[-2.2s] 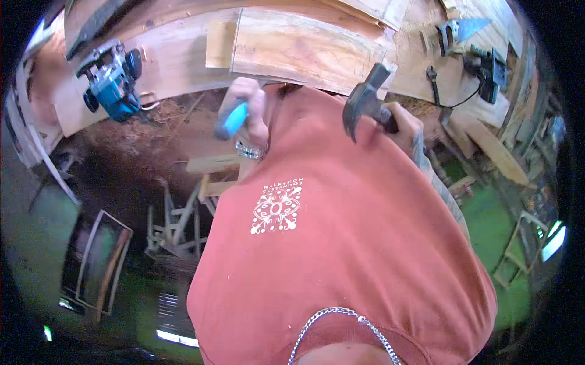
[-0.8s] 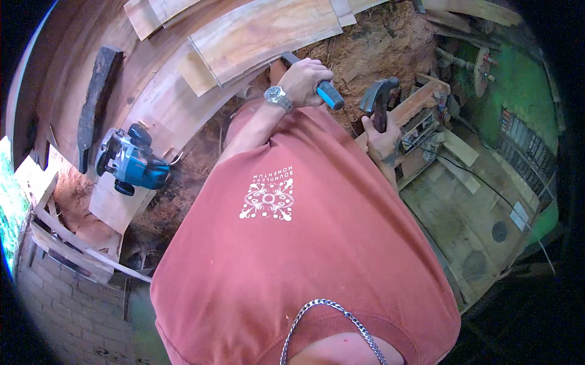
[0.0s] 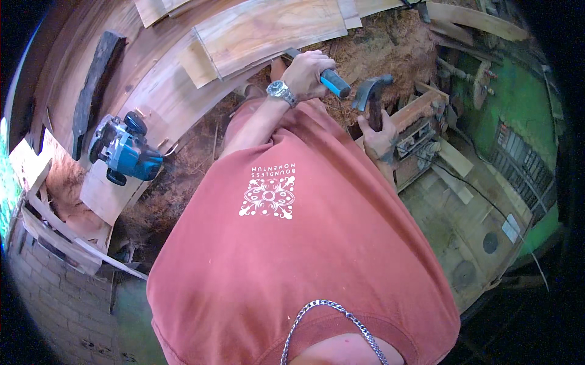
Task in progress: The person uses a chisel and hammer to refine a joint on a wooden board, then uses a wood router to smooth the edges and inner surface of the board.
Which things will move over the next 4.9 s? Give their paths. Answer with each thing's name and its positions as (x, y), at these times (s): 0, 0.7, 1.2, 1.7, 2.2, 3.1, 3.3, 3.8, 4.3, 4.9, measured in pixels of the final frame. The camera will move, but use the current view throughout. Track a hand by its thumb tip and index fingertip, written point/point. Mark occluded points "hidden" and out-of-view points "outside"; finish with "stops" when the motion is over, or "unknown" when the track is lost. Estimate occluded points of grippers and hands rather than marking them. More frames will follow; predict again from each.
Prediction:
blue-handled chisel: (322, 75) (316, 64) (313, 62) (325, 65) (334, 71) (325, 65) (337, 80) (340, 70) (345, 65) (345, 59)
claw hammer: (375, 104) (390, 108) (365, 95) (397, 109) (396, 112) (357, 95) (385, 106) (395, 112) (394, 110) (411, 111)
left hand: (333, 78)/(324, 75) (326, 68)/(318, 64) (326, 61)/(317, 61) (338, 69)/(331, 65) (344, 77)/(340, 72) (329, 71)/(330, 63) (343, 92)/(344, 83) (345, 80)/(346, 74) (353, 72)/(349, 65) (350, 68)/(349, 60)
right hand: (359, 117)/(368, 116) (371, 110)/(379, 108) (349, 103)/(357, 100) (379, 106)/(385, 108) (378, 112)/(383, 118) (345, 104)/(355, 99) (368, 106)/(378, 102) (376, 113)/(384, 112) (373, 112)/(386, 108) (391, 105)/(398, 107)

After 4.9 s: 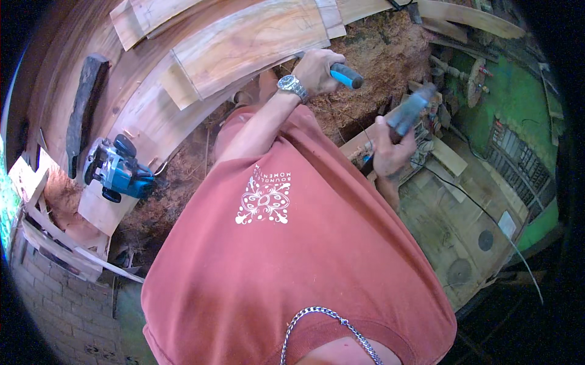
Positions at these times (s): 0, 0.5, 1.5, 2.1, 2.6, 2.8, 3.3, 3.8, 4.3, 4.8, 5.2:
blue-handled chisel: (333, 70) (326, 70) (344, 75) (343, 74) (337, 72) (337, 68) (335, 70) (349, 78) (353, 77) (353, 72) (349, 66)
claw hammer: (400, 125) (364, 104) (391, 128) (390, 124) (392, 119) (405, 124) (373, 100) (404, 121) (402, 121) (407, 123) (394, 115)
left hand: (337, 80)/(337, 72) (330, 78)/(329, 69) (343, 82)/(345, 74) (341, 84)/(344, 73) (339, 80)/(339, 73) (340, 75)/(339, 68) (338, 83)/(342, 71) (349, 89)/(353, 79) (356, 87)/(357, 78) (356, 79)/(353, 70) (351, 73)/(350, 64)
right hand: (379, 120)/(386, 122) (351, 116)/(358, 108) (372, 126)/(376, 134) (370, 123)/(375, 128) (371, 120)/(377, 125) (384, 120)/(389, 124) (357, 108)/(367, 102) (386, 117)/(391, 116) (384, 118)/(390, 123) (386, 113)/(392, 118) (375, 111)/(383, 106)

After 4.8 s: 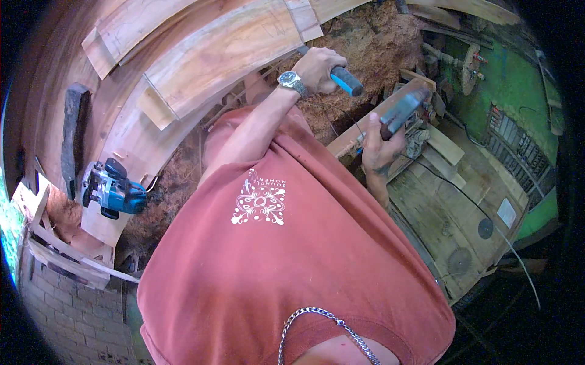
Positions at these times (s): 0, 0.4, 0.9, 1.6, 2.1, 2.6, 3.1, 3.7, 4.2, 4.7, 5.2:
blue-handled chisel: (334, 72) (328, 66) (291, 103) (271, 68) (317, 103) (292, 103) (192, 145) (142, 126) (116, 117) (169, 25) outside
claw hammer: (393, 122) (379, 116) (357, 105) (334, 149) (377, 116) (346, 77) outside outside outside outside outside
wooden board with tenons: (223, 55) (223, 55) (223, 55) (223, 55) (223, 55) (223, 55) (223, 55) (221, 50) (221, 35) (226, 23) (208, 37)
left hand: (337, 79)/(333, 71) (330, 73)/(329, 64) (291, 109)/(295, 103) (264, 77)/(266, 56) (310, 101)/(316, 96) (293, 106)/(287, 99) (201, 140)/(185, 140) (151, 113)/(155, 123) (119, 105)/(129, 113) (190, 3)/(175, 9) outside
right hand: (371, 114)/(377, 118) (358, 113)/(366, 107) (338, 111)/(345, 113) (317, 153)/(320, 153) (363, 116)/(364, 117) (341, 83)/(342, 82) outside (310, 16)/(309, 21) outside/(316, 4) outside (325, 10)/(331, 6)

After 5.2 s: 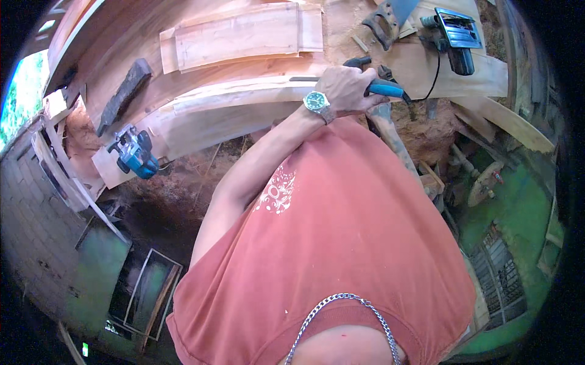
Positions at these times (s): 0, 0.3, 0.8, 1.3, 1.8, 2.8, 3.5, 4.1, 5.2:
blue-handled chisel: (355, 85) (351, 80) (351, 83) (353, 90) (350, 85) (345, 79) (340, 77) (350, 93) (222, 91)
claw hammer: (358, 64) (377, 95) (426, 128) (431, 138) (432, 126) (415, 109) (430, 107) (427, 108) (340, 50)
left hand: (383, 101)/(363, 83) (371, 87)/(371, 73) (375, 97)/(364, 79) (376, 107)/(364, 86) (375, 99)/(362, 81) (368, 95)/(355, 77) (365, 93)/(348, 73) (365, 101)/(359, 87) (202, 73)/(223, 88)
right hand: (359, 95)/(367, 93) (368, 96)/(376, 94) (415, 126)/(415, 127) (410, 132)/(416, 133) (403, 127)/(409, 126) (397, 117)/(405, 115) (398, 113)/(405, 113) (403, 115)/(411, 117) (285, 27)/(295, 13)

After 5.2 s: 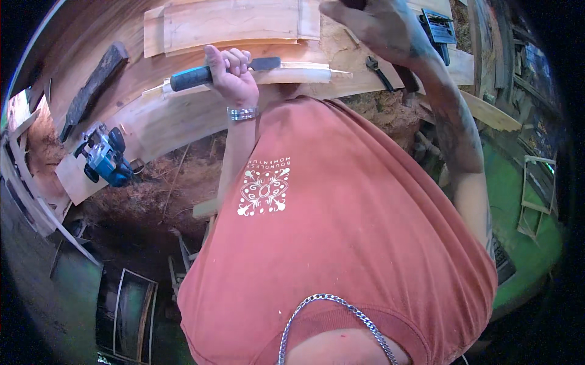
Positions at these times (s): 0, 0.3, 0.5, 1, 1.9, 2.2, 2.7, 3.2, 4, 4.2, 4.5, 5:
blue-handled chisel: (222, 72) (225, 72) (227, 70) (217, 72) (217, 75) (220, 76) (208, 79) (229, 67) (208, 76) (218, 75) (226, 68) (135, 93)
claw hammer: (379, 32) (196, 43) (200, 62) (158, 74) (148, 65) (166, 66) (172, 96) (157, 71) (154, 96) (188, 91) (185, 72) (357, 13)
left hand: (203, 50)/(223, 69) (222, 47)/(238, 64) (234, 41)/(246, 64) (236, 54)/(218, 52) (214, 55)/(223, 74) (209, 55)/(225, 69) (241, 56)/(230, 50) (239, 49)/(246, 63) (248, 55)/(235, 55) (252, 55)/(234, 50) (246, 53)/(237, 52) (131, 64)/(145, 74)
right hand: (332, 2)/outside (256, 23)/(256, 5) (240, 39)/(237, 20) (211, 66)/(205, 50) (198, 72)/(193, 56) (198, 72)/(193, 57) (200, 79)/(196, 64) (203, 74)/(199, 60) (222, 81)/(220, 65) (231, 82)/(229, 67) (248, 77)/(247, 63) (351, 28)/(359, 19)

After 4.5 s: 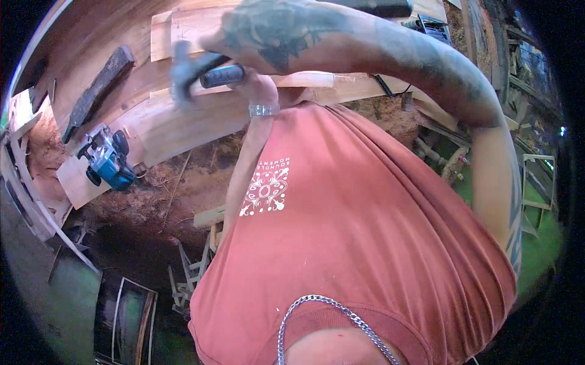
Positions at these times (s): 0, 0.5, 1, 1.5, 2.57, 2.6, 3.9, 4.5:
blue-handled chisel: (230, 74) (143, 91) (330, 99) (324, 77) (319, 68) (313, 67) (320, 73) (312, 81)
claw hammer: (196, 68) (353, 21) (380, 104) (383, 119) (380, 93) (371, 92) (399, 82) (340, 57)
left hand: (250, 60)/(241, 59) (143, 61)/(155, 71) (354, 107)/(342, 89) (361, 94)/(338, 77) (354, 85)/(334, 68) (351, 84)/(330, 68) (357, 89)/(337, 72) (333, 94)/(343, 85)
right hand: (254, 75)/(252, 62) (349, 35)/(356, 26) (368, 111)/(373, 109) (372, 128)/(377, 126) (363, 96)/(371, 91) (361, 99)/(368, 93) (376, 92)/(382, 88) (347, 65)/(347, 60)

